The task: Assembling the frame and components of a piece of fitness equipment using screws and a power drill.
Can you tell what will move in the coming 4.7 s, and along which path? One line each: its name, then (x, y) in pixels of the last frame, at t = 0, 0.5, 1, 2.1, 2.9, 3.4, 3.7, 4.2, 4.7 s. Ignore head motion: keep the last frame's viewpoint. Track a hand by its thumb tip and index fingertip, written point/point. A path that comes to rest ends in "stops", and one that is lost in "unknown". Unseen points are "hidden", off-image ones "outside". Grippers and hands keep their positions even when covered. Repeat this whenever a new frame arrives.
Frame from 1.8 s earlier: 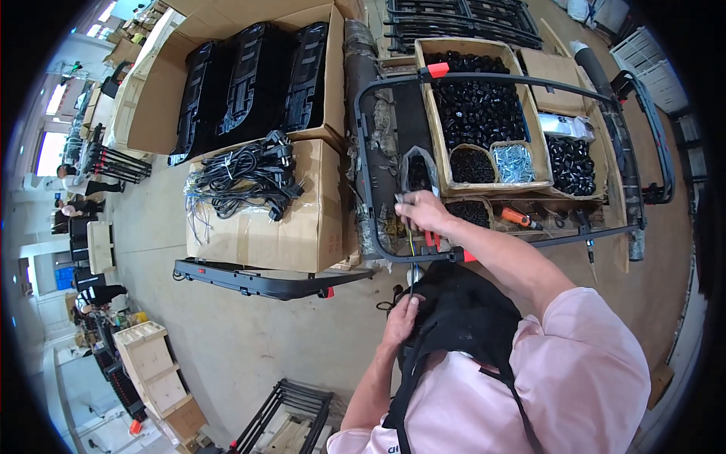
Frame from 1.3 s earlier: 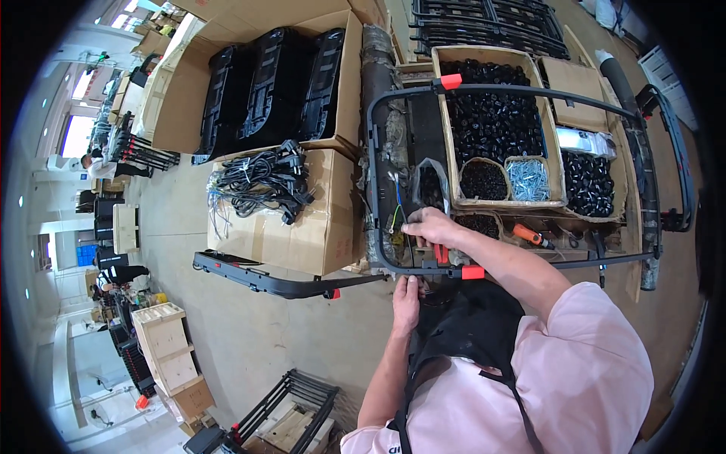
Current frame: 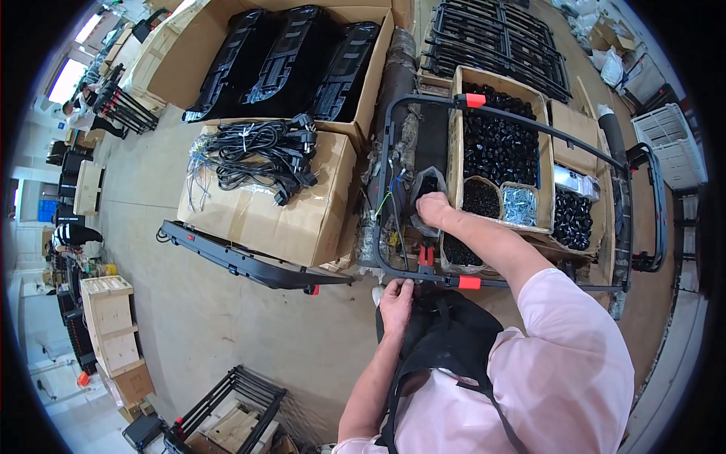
black power cord with colored wire ends: (404, 257) (405, 255) (408, 256) (414, 260) (398, 260) (409, 257) (406, 257) (417, 264) (415, 273)
red-handled pliers: (427, 253) (427, 253) (427, 253) (427, 253) (427, 253) (427, 253) (427, 253) (427, 253) (424, 271)
left hand: (408, 281)/(412, 285) (410, 280)/(415, 284) (409, 278)/(412, 283) (404, 282)/(407, 288) (395, 289)/(398, 287) (397, 293)/(402, 294) (397, 292)/(401, 294) (394, 294)/(399, 294) (396, 298)/(401, 300)
right hand: (424, 214)/(424, 213) (426, 209)/(428, 209) (445, 258)/(444, 252) (412, 286)/(406, 283) (408, 288)/(406, 280) (403, 293)/(398, 286) (401, 293)/(397, 287) (401, 302)/(401, 295) (427, 253)/(438, 250)

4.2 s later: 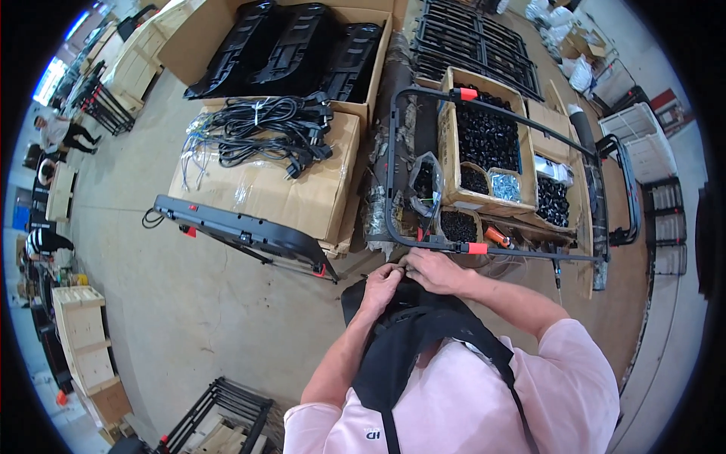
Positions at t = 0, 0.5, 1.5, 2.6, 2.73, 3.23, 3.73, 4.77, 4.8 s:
black power cord with colored wire ends: (422, 239) (418, 251) (409, 237) (414, 232) (414, 217) (424, 216) (420, 213) stops
red-handled pliers: (421, 233) (424, 247) (430, 283) (432, 290) (428, 289) (425, 285) (420, 282) (428, 278) (429, 279)
left hand: (400, 272)/(404, 273) (402, 276)/(405, 279) (405, 261)/(408, 264) (402, 238)/(400, 238) (415, 217)/(405, 215) (426, 224)/(412, 223) (425, 219)/(411, 221) stops
right hand: (412, 275)/(411, 269) (419, 240)/(429, 237) (429, 303)/(433, 271) (415, 305)/(430, 268) (417, 302)/(428, 266) (414, 298)/(426, 264) (408, 291)/(426, 262) (413, 296)/(418, 274) (414, 298)/(419, 275)

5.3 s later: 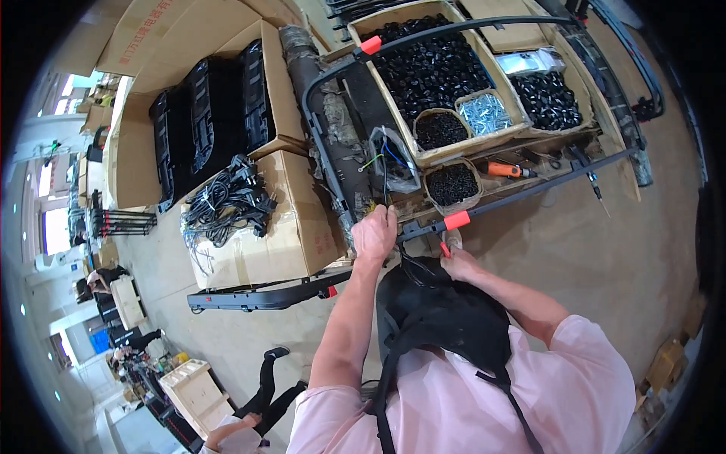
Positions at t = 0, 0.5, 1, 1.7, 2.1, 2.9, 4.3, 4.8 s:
black power cord with colored wire ends: (387, 207) (387, 197) (414, 253) stops
red-handled pliers: (444, 246) (419, 215) stops
black vented plastic cover: (167, 148) (167, 148) (163, 151) (136, 131) (334, 113) (363, 147) (351, 154) (346, 150)
left hand: (393, 206)/(385, 218) (394, 205)/(384, 207) (190, 177)/(175, 179) (146, 180)/(142, 184) (329, 191)/(324, 188) (346, 243)/(346, 223) (405, 179)/(401, 172) (440, 204)/(459, 193)
right hand: (441, 258)/(443, 253) (421, 237)/(423, 237) (467, 238)/(467, 237) (431, 205)/(421, 194) (355, 91)/(347, 96) (379, 153)/(377, 154) (475, 134)/(467, 137) (537, 235)/(530, 240)

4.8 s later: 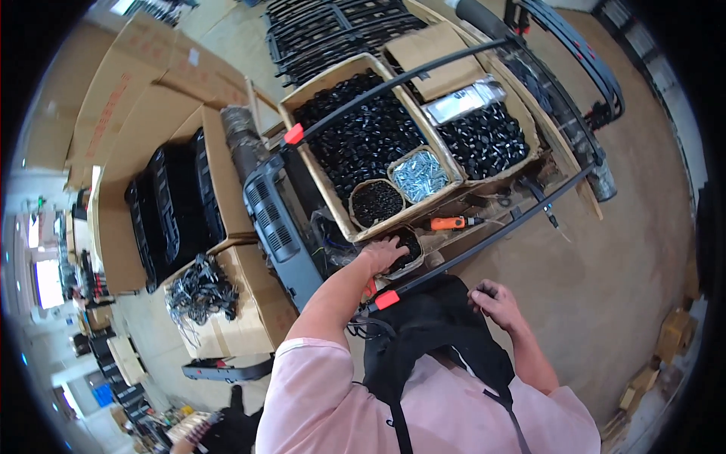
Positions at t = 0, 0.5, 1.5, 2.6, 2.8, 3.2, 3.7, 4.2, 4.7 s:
orange power screwdriver: (449, 222) (449, 222) (473, 243) (442, 238) (395, 231) (335, 250) (267, 257) (249, 258) (246, 251)
handful of small black screws: hidden hidden (391, 256) (373, 248) (368, 252) (333, 263) (306, 261) (305, 260) (322, 263)
left hand: (387, 266)/(405, 252) (389, 264)/(394, 256) (402, 242)/(406, 246) (358, 229)/(370, 226) (347, 236)/(363, 234) (310, 256)/(321, 249) (287, 255)/(294, 246) (288, 255)/(294, 246) (308, 255)/(316, 246)
right hand: (474, 292)/(470, 296) (431, 234)/(429, 238) (465, 242)/(464, 233) (426, 249)/(419, 203) (392, 238)/(381, 193) (336, 258)/(323, 224) (282, 260)/(272, 228) (270, 265)/(258, 236) (262, 258)/(252, 233)

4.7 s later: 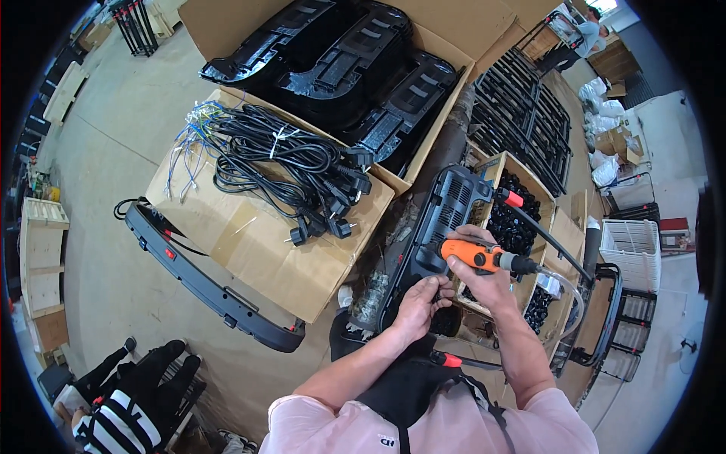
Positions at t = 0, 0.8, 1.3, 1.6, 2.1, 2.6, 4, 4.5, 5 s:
orange power screwdriver: (473, 254) (459, 252) (488, 286) (503, 341) (502, 376) (506, 376) (465, 373) (456, 371) (462, 370)
handful of small black screws: (438, 295) (445, 296) (436, 303) (436, 324) (436, 363) (415, 366) hidden (401, 353) (401, 365)
left hand: (434, 278)/(446, 279) (446, 281)/(451, 284) (431, 277)/(441, 288) (430, 301)/(440, 306) (434, 344)/(443, 345) (416, 350)/(424, 350) (418, 325)/(419, 318) (406, 337)/(414, 340) (402, 351)/(412, 351)
right hand: (451, 261)/(460, 230) (438, 263)/(438, 238) (465, 295)/(476, 262) (485, 348)/(499, 318) (486, 384)/(497, 358) (490, 381)/(507, 356) (450, 379)/(459, 355) (444, 379)/(446, 361) (446, 378)/(451, 355)

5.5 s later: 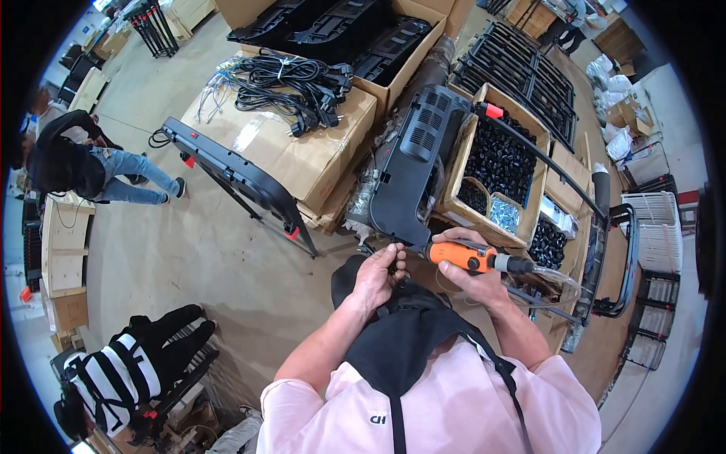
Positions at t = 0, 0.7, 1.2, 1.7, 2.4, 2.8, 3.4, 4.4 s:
orange power screwdriver: (463, 257) (450, 252) (431, 239) (423, 240) (447, 212) (443, 202) (415, 191) (450, 192)
handful of small black screws: (394, 268) (399, 260) (399, 268) (393, 268) (391, 229) (394, 226) (392, 235) (390, 219)
left hand: (392, 245)/(402, 248) (390, 236)/(402, 241) (396, 249)/(407, 254) (392, 248)/(403, 250) (382, 206)/(394, 209) (385, 203)/(399, 204) (384, 213)/(402, 217) (385, 195)/(399, 199)
right hand: (444, 268)/(447, 235) (430, 261)/(434, 230) (414, 248)/(416, 222) (408, 250)/(406, 227) (426, 224)/(431, 191) (423, 212)/(429, 180) (396, 201)/(398, 176) (430, 202)/(438, 169)

